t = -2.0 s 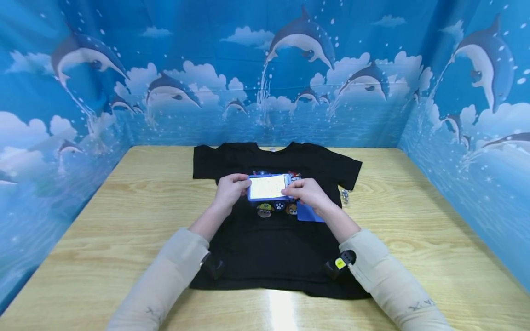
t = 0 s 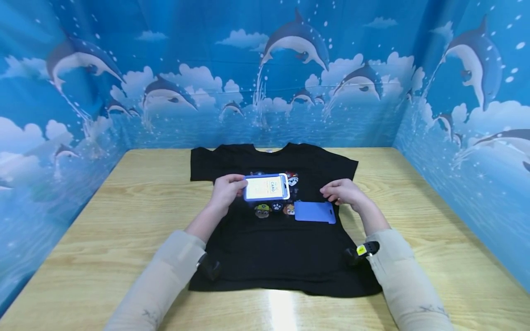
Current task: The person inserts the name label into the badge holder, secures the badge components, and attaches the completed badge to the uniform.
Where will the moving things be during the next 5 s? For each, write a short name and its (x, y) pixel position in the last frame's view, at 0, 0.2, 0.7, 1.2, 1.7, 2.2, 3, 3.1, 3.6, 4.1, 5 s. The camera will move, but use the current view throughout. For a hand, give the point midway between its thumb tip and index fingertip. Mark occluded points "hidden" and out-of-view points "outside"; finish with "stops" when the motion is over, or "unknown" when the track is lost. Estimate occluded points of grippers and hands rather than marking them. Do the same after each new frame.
blue badge back cover: (315, 212) (315, 212) (315, 212) (315, 212) (314, 212) (314, 212) (319, 193) (320, 192) (314, 187) (303, 187) (302, 191)
right hand: (321, 191) (323, 192) (329, 200) (327, 205) (328, 208) (328, 206) (335, 186) (336, 185) (330, 180) (319, 179) (317, 182)

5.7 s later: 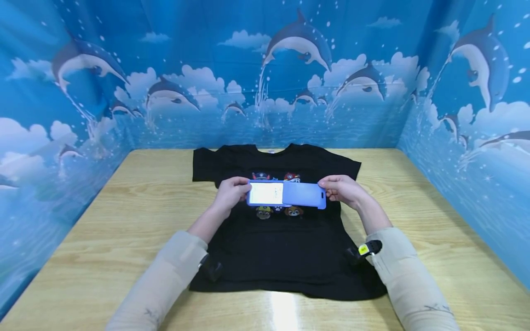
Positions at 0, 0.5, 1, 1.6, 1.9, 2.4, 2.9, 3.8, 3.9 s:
blue badge back cover: (304, 194) (304, 195) (303, 195) (301, 195) (300, 196) (298, 197) (296, 197) stops

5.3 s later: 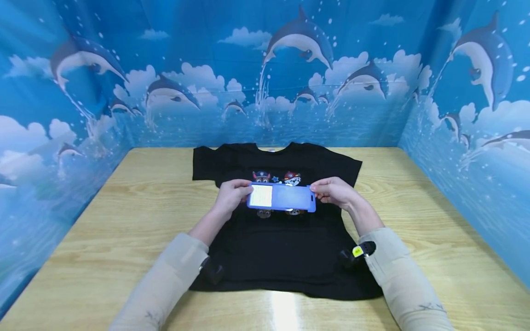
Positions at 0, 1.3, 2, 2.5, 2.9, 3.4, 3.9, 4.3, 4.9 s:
blue badge back cover: (294, 198) (291, 199) (287, 198) stops
right hand: (309, 189) (306, 190) (302, 190) (300, 190) stops

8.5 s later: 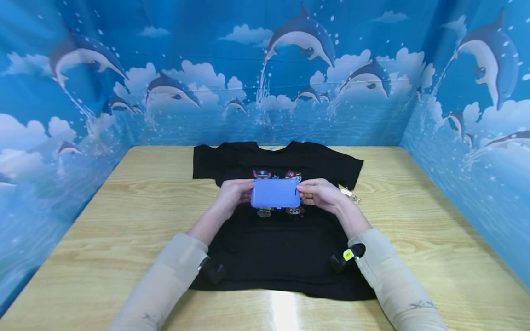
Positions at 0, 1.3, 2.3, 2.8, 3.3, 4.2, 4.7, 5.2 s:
right hand: (297, 188) (292, 191) (292, 191) (303, 185) (327, 178) (352, 180) (352, 189) (347, 195)

